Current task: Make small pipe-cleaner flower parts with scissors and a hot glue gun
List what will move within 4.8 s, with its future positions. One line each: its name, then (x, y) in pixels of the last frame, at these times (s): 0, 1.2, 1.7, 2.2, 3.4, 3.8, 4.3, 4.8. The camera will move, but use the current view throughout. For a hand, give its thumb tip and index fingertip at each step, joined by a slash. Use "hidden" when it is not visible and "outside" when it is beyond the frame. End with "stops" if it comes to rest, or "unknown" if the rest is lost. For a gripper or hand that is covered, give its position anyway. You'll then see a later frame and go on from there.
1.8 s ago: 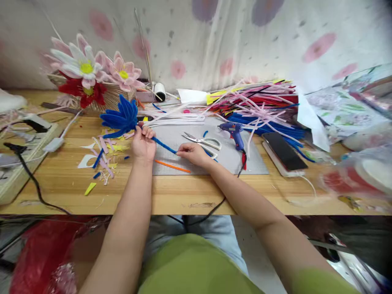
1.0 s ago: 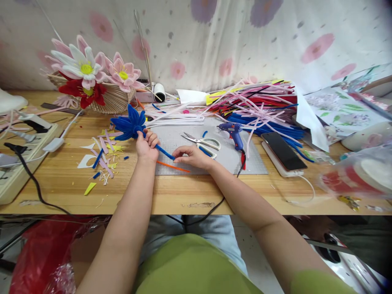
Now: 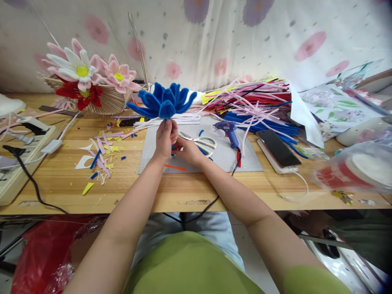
blue pipe-cleaner flower: (165, 104) (158, 105) (128, 119) (126, 123) (114, 133) (111, 134) (112, 131) (113, 130)
left hand: (169, 116)/(174, 127) (163, 117)/(169, 129) (133, 123)/(146, 129) (132, 125)/(144, 132) (123, 133)/(135, 135) (119, 133)/(132, 135) (120, 129)/(136, 134) (121, 128)/(136, 134)
right hand: (172, 153)/(171, 149) (176, 156)/(172, 150) (172, 157)/(171, 158) (169, 158)/(174, 159) (169, 154)/(174, 157) (180, 149)/(184, 155) (171, 153)/(172, 152) (174, 148)/(174, 152)

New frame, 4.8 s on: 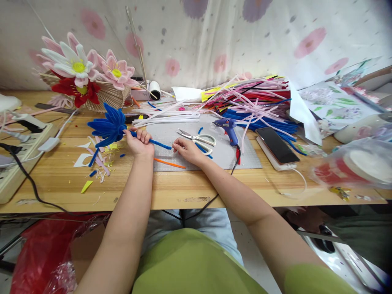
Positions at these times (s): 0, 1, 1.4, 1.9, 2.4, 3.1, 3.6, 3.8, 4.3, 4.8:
blue pipe-cleaner flower: (111, 127) (106, 126) (147, 104) (153, 125) (145, 125) (145, 126) (143, 119) (143, 116) (146, 108) (155, 121)
pink coiled flower center: (182, 109) (182, 109) (182, 109) (182, 109) (182, 109) (182, 109) (180, 107) (180, 106) (180, 99) (160, 119)
left hand: (120, 126)/(135, 131) (116, 128)/(129, 129) (149, 117)/(156, 121) (148, 126)/(147, 122) (136, 116)/(137, 119) (139, 121)/(143, 124) unknown
right hand: (173, 146)/(173, 149) (177, 144)/(182, 145) (191, 133)/(192, 141) (196, 133)/(196, 137) (196, 135)/(193, 134) (188, 139)/(189, 134) (181, 108)/(183, 107) (180, 108)/(182, 106) (180, 96)/(186, 91) (165, 113)/(166, 110)

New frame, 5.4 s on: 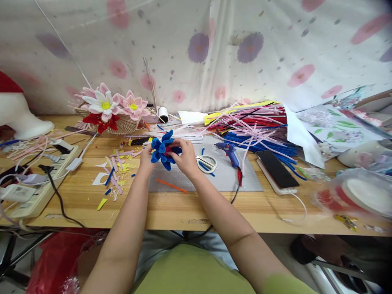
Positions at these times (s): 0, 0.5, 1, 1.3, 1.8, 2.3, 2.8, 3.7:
blue pipe-cleaner flower: (164, 149) (164, 152) (164, 149) (161, 140) (155, 148) (156, 145) stops
pink coiled flower center: (168, 151) (188, 147) (198, 145) (203, 144) stops
short orange pipe cleaner: (171, 186) (171, 186) (171, 186) (171, 186) (166, 181) (186, 154) (183, 156) (188, 139)
left hand: (162, 150)/(161, 149) (155, 150)/(158, 148) (155, 141)/(160, 142) (150, 136)/(155, 136) (146, 147)/(151, 146) (151, 136)/(156, 137) (145, 130)/(146, 134) (181, 147)/(183, 147)
right hand: (170, 151)/(170, 145) (188, 146)/(192, 139) (195, 143)/(190, 138) (186, 148)/(185, 150) (167, 178)/(166, 179) (186, 157)/(184, 158) (183, 156)/(185, 160) (203, 133)/(203, 133)

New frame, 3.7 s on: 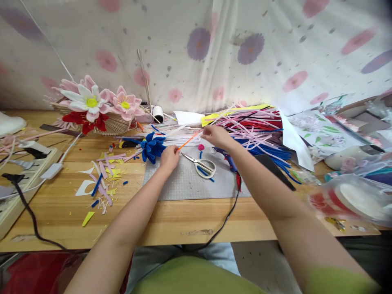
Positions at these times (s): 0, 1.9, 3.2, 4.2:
short orange pipe cleaner: (187, 142) (191, 145) (156, 150) (181, 166)
left hand: (179, 151)/(181, 151) (185, 151)/(185, 147) (154, 155)/(142, 146) (179, 169)/(179, 171)
right hand: (203, 137)/(203, 136) (208, 132)/(207, 133) (161, 151)/(161, 153) (188, 161)/(186, 161)

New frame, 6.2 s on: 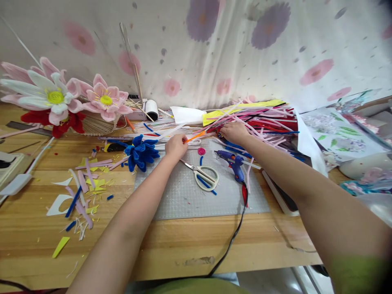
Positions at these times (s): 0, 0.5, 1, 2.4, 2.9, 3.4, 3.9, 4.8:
short orange pipe cleaner: (194, 137) (192, 124) stops
short orange pipe cleaner: (197, 136) (194, 125) stops
long orange pipe cleaner: hidden hidden hidden (204, 157) (223, 187) (219, 192) (212, 179) (235, 131)
left hand: (185, 144)/(187, 143) (212, 132)/(215, 129) (223, 132)/(221, 132) (141, 153)/(141, 151) (175, 181)/(175, 181) (169, 174)/(167, 174) (160, 168)/(159, 169) (159, 169)/(159, 164)
right hand: (222, 132)/(223, 134) (223, 131)/(224, 132) (223, 133)/(221, 132) (197, 143)/(190, 122) (179, 170)/(182, 167) (179, 168)/(181, 166) (188, 170)/(189, 169) (237, 132)/(233, 130)

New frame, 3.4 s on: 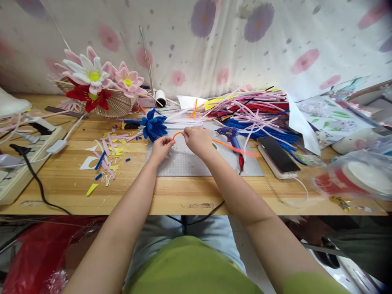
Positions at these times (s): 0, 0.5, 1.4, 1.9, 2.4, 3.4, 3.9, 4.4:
long orange pipe cleaner: (214, 140) (209, 132) (232, 110) (247, 115) stops
blue pipe cleaner: hidden hidden hidden hidden hidden (234, 124) (237, 125) (240, 117)
left hand: (176, 141)/(174, 143) (168, 139)/(167, 140) (167, 139)/(167, 136) (167, 138)/(163, 131) (170, 141)/(167, 134) (171, 142)/(168, 135) (174, 140)/(172, 133) (219, 119)/(216, 120)
right hand: (184, 133)/(186, 135) (191, 134)/(192, 136) (234, 113)/(231, 113) (232, 124)/(230, 125) (222, 119)/(221, 119) (229, 127)/(228, 124) (238, 123)/(236, 122) (237, 119)/(233, 116)

